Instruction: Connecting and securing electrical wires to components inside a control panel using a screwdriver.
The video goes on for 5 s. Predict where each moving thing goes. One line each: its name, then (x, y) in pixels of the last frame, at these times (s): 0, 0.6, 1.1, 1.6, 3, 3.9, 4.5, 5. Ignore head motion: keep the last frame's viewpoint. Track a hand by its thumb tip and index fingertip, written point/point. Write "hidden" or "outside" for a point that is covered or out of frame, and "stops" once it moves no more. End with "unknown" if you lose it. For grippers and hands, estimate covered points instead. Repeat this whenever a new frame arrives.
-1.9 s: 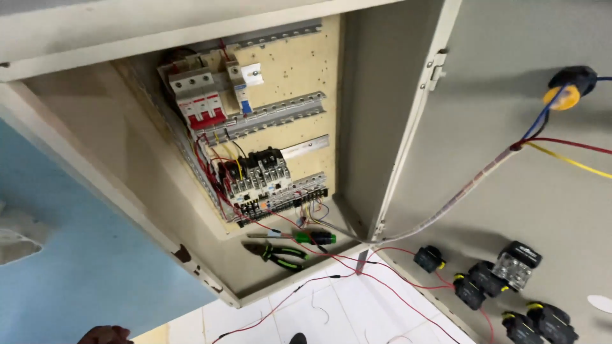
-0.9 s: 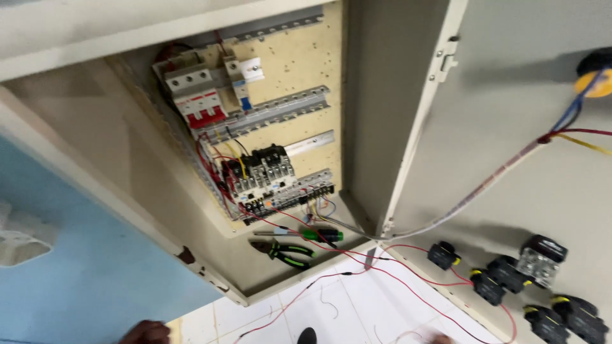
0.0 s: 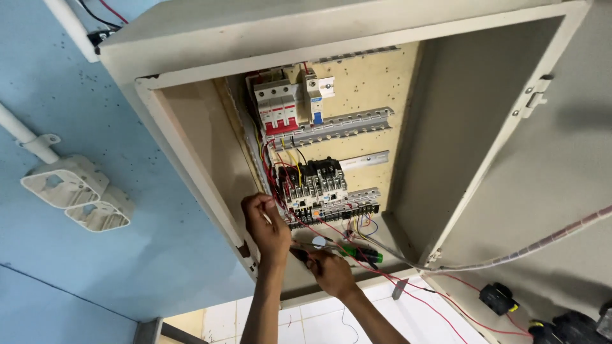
long red wire with black taped joints: (330, 250) (328, 226) (321, 226) (315, 230) (312, 228) (293, 220) (290, 224) (269, 174)
left hand: (266, 201)/(268, 201) (266, 178)/(271, 172) (261, 190)/(267, 182) (250, 186)/(252, 174) (248, 155)/(252, 145) (247, 153)/(250, 139) (249, 146)/(251, 138) (255, 150)/(254, 144)
right hand: (311, 262)/(307, 255) (332, 221)/(321, 223) (328, 230)/(322, 214) (327, 235)/(313, 227) (320, 229)/(315, 225) (317, 251)/(308, 227) (299, 278)/(287, 261) (267, 166)/(267, 154)

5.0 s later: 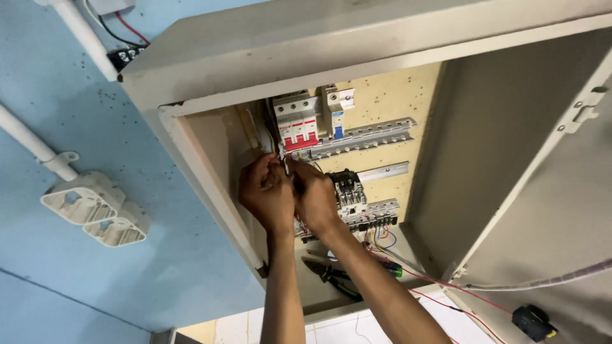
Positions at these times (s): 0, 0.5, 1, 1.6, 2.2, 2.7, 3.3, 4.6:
long red wire with black taped joints: (290, 186) (301, 208) (304, 230) (306, 233) (307, 235) (307, 235) (307, 236) (313, 238)
left hand: (275, 163)/(275, 156) (281, 178)/(279, 165) (288, 193)/(285, 188) (283, 190)/(282, 183) (283, 187)/(284, 183) (284, 187)/(284, 183) (283, 190)/(281, 177) (289, 187)/(287, 179)
right hand: (286, 178)/(286, 165) (305, 165)/(298, 163) (306, 176)/(303, 171) (306, 185)/(303, 180) (331, 169)/(324, 166) (330, 173)/(321, 169) (322, 189)/(304, 179) (303, 183)/(296, 181)

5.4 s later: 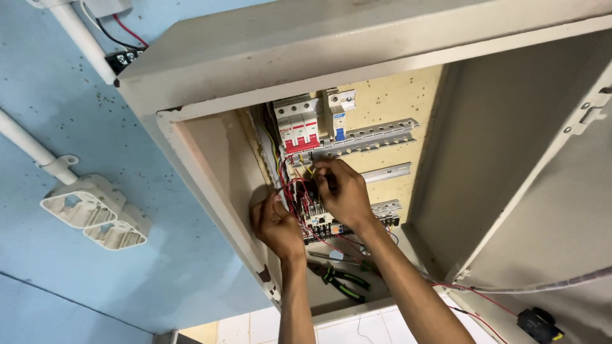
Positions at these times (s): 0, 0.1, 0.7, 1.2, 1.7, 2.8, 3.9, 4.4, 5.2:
long red wire with black taped joints: (304, 222) (305, 220) (301, 219) (299, 221) (300, 218) (317, 215) (312, 230) (312, 236) (307, 238)
left hand: (275, 196)/(276, 193) (275, 199)/(275, 195) (269, 202)/(270, 199) (266, 202)/(271, 198) (264, 202)/(270, 196) (281, 185)/(284, 179) (275, 196)/(279, 188) (281, 181)/(276, 182) (282, 183)/(281, 181)
right hand: (320, 180)/(315, 169) (322, 180)/(317, 169) (328, 178)/(323, 166) (338, 177)/(333, 168) (341, 175)/(336, 165) (351, 174)/(345, 164) (341, 184)/(335, 175) (336, 179)/(333, 173) (309, 176)/(304, 170)

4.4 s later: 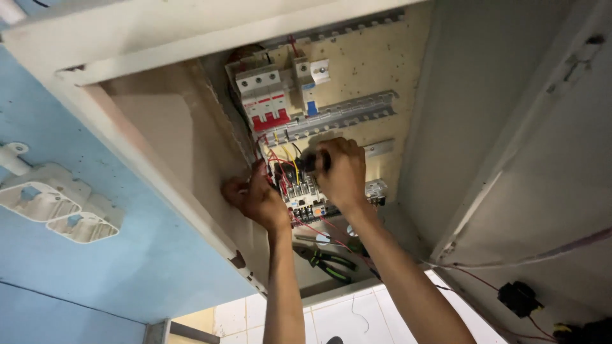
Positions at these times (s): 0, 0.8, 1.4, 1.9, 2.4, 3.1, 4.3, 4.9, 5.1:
left hand: (261, 161)/(255, 162) (262, 163)/(261, 161) (260, 158)/(252, 165) (265, 161)/(263, 164) (255, 183)/(248, 175) (267, 207)/(260, 197) (292, 213)/(286, 208) stops
right hand: (318, 157)/(314, 150) (290, 155)/(284, 149) (288, 153)/(284, 148) (288, 151)/(285, 148) (292, 152)/(285, 147) (302, 152)/(301, 151) (311, 158)/(311, 154) (320, 149)/(311, 149) (317, 152)/(309, 154)

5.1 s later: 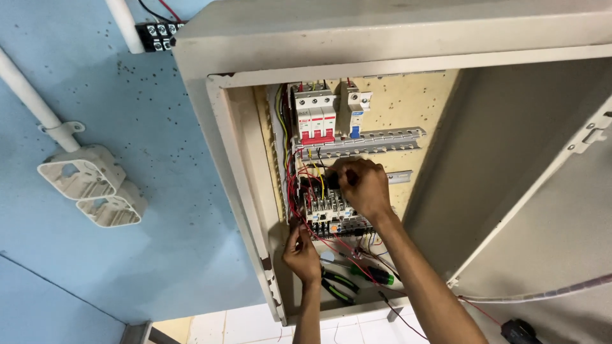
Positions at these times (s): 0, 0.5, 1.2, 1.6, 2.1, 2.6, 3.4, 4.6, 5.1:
long red wire with black taped joints: (304, 225) (299, 225) (295, 222) (296, 213) (317, 190) (303, 193) (307, 211) (314, 227) (316, 226)
left hand: (306, 232)/(299, 225) (298, 228)/(294, 221) (293, 233)/(290, 221) (291, 215)/(290, 201) (315, 186)/(317, 178) (294, 186)/(296, 178) (293, 187)/(295, 183) (314, 238)/(306, 231) (310, 237)/(307, 228)
right hand: (343, 174)/(335, 175) (328, 180)/(328, 177) (339, 180)/(339, 175) (341, 184)/(342, 182) (340, 191)/(343, 189) (341, 186)/(345, 185) (327, 179)/(325, 175) (319, 230)/(327, 205) (324, 230)/(320, 224)

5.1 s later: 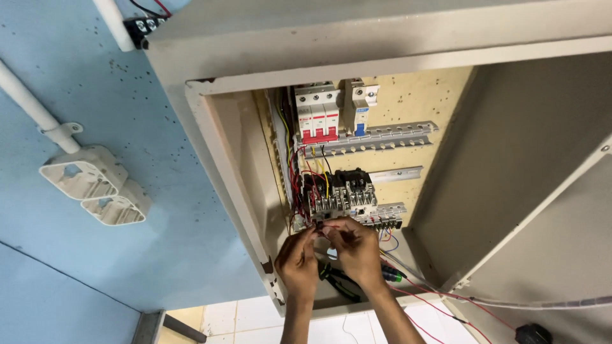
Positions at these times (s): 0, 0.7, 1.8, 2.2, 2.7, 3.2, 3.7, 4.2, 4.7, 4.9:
long red wire with black taped joints: (319, 226) (327, 235) (334, 245) (333, 245) (329, 243) (331, 245) (332, 245) (328, 236) stops
left hand: (313, 237)/(310, 228) (321, 249)/(321, 236) (329, 258)/(332, 246) (330, 253)/(325, 241) (325, 248)/(326, 247) (326, 246)/(330, 243) (332, 249)/(335, 244) (326, 243)/(324, 232) (315, 256)/(330, 242) (322, 250)/(326, 250)
right hand: (327, 231)/(324, 224) (337, 249)/(336, 231) (345, 250)/(341, 242) (351, 246)/(342, 247) (335, 243)/(332, 259) (349, 249)/(339, 249) (354, 244)/(337, 245) (339, 240)/(332, 233) (356, 290)/(351, 277) (336, 295)/(334, 277)

